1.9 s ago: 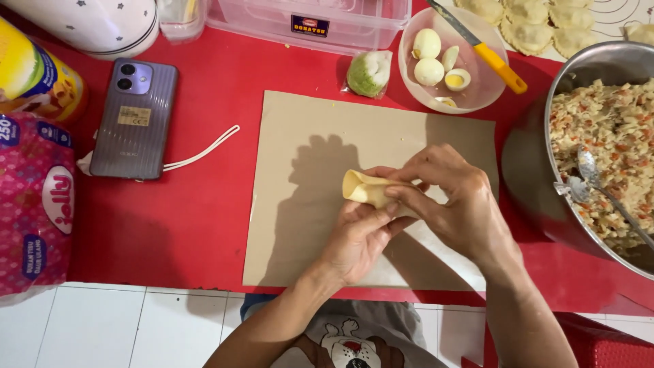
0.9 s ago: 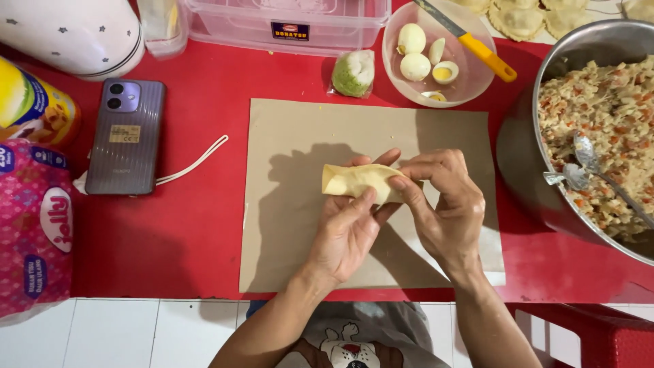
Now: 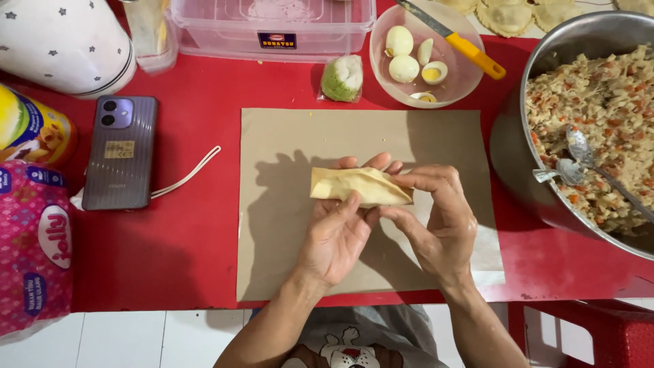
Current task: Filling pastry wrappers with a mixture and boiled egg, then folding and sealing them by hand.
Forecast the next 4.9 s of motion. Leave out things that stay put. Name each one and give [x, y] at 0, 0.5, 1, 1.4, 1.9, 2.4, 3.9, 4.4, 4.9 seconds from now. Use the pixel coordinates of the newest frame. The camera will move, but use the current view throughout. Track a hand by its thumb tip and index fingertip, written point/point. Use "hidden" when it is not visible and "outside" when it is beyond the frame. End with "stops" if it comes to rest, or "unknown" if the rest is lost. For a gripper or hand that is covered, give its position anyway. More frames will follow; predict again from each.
folded filled pastry: [361, 186] [358, 185] [354, 197] [344, 205] [344, 199] [353, 193] outside [603, 3] outside
left hand: [357, 193]/[356, 162] [365, 197]/[361, 165] [381, 206]/[373, 175] [395, 211]/[383, 182] [396, 217]/[393, 203] [390, 223]/[380, 205] [346, 160]/[354, 148] [382, 132]/[385, 134] [392, 132]/[394, 123]
right hand: [387, 205]/[400, 181] [386, 194]/[394, 181] [384, 208]/[387, 181] [373, 194]/[372, 190] [358, 196]/[356, 189] [366, 185]/[361, 190] outside [607, 21]/outside [594, 31]/outside

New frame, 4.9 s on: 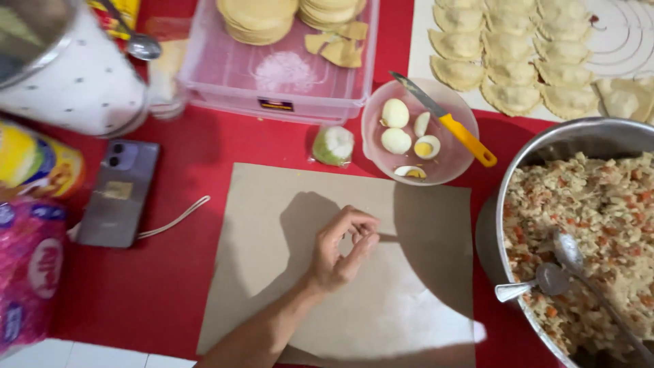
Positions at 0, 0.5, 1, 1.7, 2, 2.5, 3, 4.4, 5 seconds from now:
round pastry wrapper: [255, 10] [255, 10] [255, 10] [256, 3] outside [303, 86] [339, 281] [340, 293] [340, 293]
shorter metal spoon: [534, 285] [534, 285] [534, 285] [534, 285] [534, 285] [534, 285] [534, 285] [534, 285] [550, 262]
left hand: [375, 235]/[379, 225] [308, 110]/[310, 101] [305, 24]/outside [288, 8]/[292, 13] outside [276, 24]/[279, 39] [322, 260]/[329, 250] [480, 305]/[447, 305] [556, 265]/[545, 261]
right hand: [618, 136]/[621, 97] [330, 273]/[299, 253] [398, 272]/[370, 257] [398, 282]/[375, 262] [399, 279]/[378, 256] [380, 263]/[385, 223] [358, 273]/[359, 265] [635, 334]/[653, 337] [650, 338]/outside

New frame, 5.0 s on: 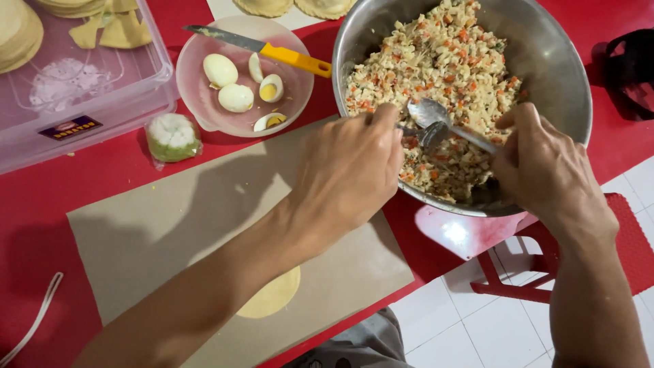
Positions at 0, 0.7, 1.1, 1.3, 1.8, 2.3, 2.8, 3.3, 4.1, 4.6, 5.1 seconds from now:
shorter metal spoon: [411, 133] [345, 105] [329, 121] [332, 148] [307, 158] [253, 194] [169, 271] [218, 297] [238, 303] [236, 304] [226, 294]
long metal spoon: [468, 136] [431, 102] [413, 132] [431, 146] [458, 152] [468, 125] [333, 215] [316, 230] [317, 231] [316, 239] [338, 247]
spoonful of filling mixture: hidden hidden hidden hidden hidden [417, 122] [281, 234] [250, 262] [253, 262] [249, 266] [247, 269]
left hand: [396, 132]/[390, 133] [317, 107]/[302, 134] [295, 147]/[288, 146] [280, 174]/[286, 174] [253, 191]/[263, 185] [184, 245]/[198, 238] [101, 345]/[109, 331] [169, 357]/[168, 358] outside/[199, 360] outside/[199, 359] [177, 354]/[184, 348]
right hand: [505, 149]/[507, 129] [459, 84]/[457, 99] [436, 110]/[429, 126] [441, 133]/[451, 152] [476, 163]/[474, 152] [493, 140]/[494, 126] [335, 226]/[330, 222] [310, 233]/[309, 241] [321, 231]/[314, 241] [329, 245]/[315, 255] [354, 257]/[345, 267]

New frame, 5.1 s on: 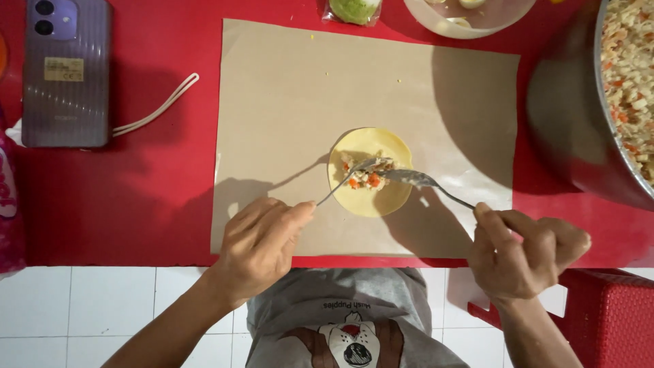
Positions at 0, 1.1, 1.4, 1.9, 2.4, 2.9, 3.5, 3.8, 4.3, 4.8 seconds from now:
shorter metal spoon: [339, 185] [311, 182] [329, 184] [337, 220] [343, 212] [340, 221] [312, 210] [311, 210] [314, 204] [329, 196]
long metal spoon: [452, 197] [449, 199] [447, 195] [447, 175] [452, 184] [551, 167] [628, 58] [610, 76] [639, 91] [536, 162]
left hand: [297, 212]/[307, 210] [274, 231]/[277, 220] [292, 224]/[302, 215] [300, 250]/[300, 242] [303, 237]/[310, 234] [283, 278]/[302, 246] [278, 235]/[282, 233] [277, 236]/[283, 231] [279, 233]/[288, 229] [289, 234]/[295, 229]
right hand: [496, 209]/[481, 214] [487, 210]/[478, 212] [482, 202]/[473, 209] [484, 185]/[472, 190] [497, 196]/[485, 205] [639, 195]/[611, 198] outside outside outside [574, 179]/[562, 174]

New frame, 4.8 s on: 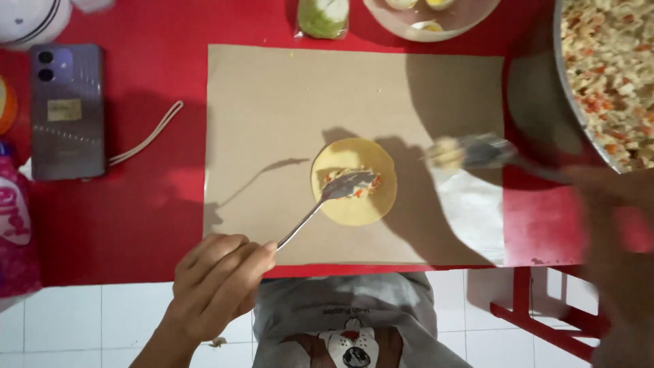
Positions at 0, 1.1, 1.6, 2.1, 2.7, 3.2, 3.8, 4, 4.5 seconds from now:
shorter metal spoon: [313, 212] [321, 210] [333, 220] [352, 201] [598, 112] [583, 99] stops
long metal spoon: [521, 164] [431, 182] [439, 185] [511, 158] outside outside stops
left hand: [262, 256]/[268, 250] [267, 264]/[280, 248] [289, 257]/[293, 250] [290, 244]/[306, 233] [602, 103]/[585, 108] outside [414, 44]/[429, 29] [416, 46]/[431, 25] [421, 39]/[426, 38]
right hand: [551, 182]/[538, 178] [471, 184]/[461, 191] [480, 187]/[467, 193] [563, 177]/[556, 174] outside [459, 200]/[444, 170] [458, 10]/[450, 7] outside [462, 13]/outside

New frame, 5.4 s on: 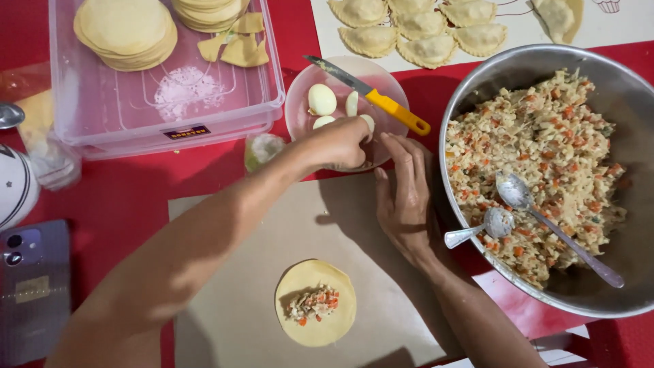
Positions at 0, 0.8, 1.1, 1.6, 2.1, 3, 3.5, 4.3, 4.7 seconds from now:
boiled egg wedge: hidden [353, 166] [355, 166] [332, 197] [313, 309] [304, 313] [304, 309] [299, 312] [302, 314]
left hand: [356, 160]/[358, 160] [363, 166]/[373, 164] [362, 163]/[376, 162] [345, 198]/[353, 193] [315, 314]/[320, 310] [307, 313]/[322, 287] [312, 306]/[320, 281] [295, 317]/[298, 306] [305, 333]/[302, 296]
right hand: [380, 167]/[382, 137] [389, 170]/[383, 143] [389, 174]/[384, 146] [383, 192]/[370, 165] [356, 284]/[342, 266] [320, 316]/[317, 307] [321, 313]/[318, 304] [320, 315]/[310, 309] [327, 317]/[321, 308]

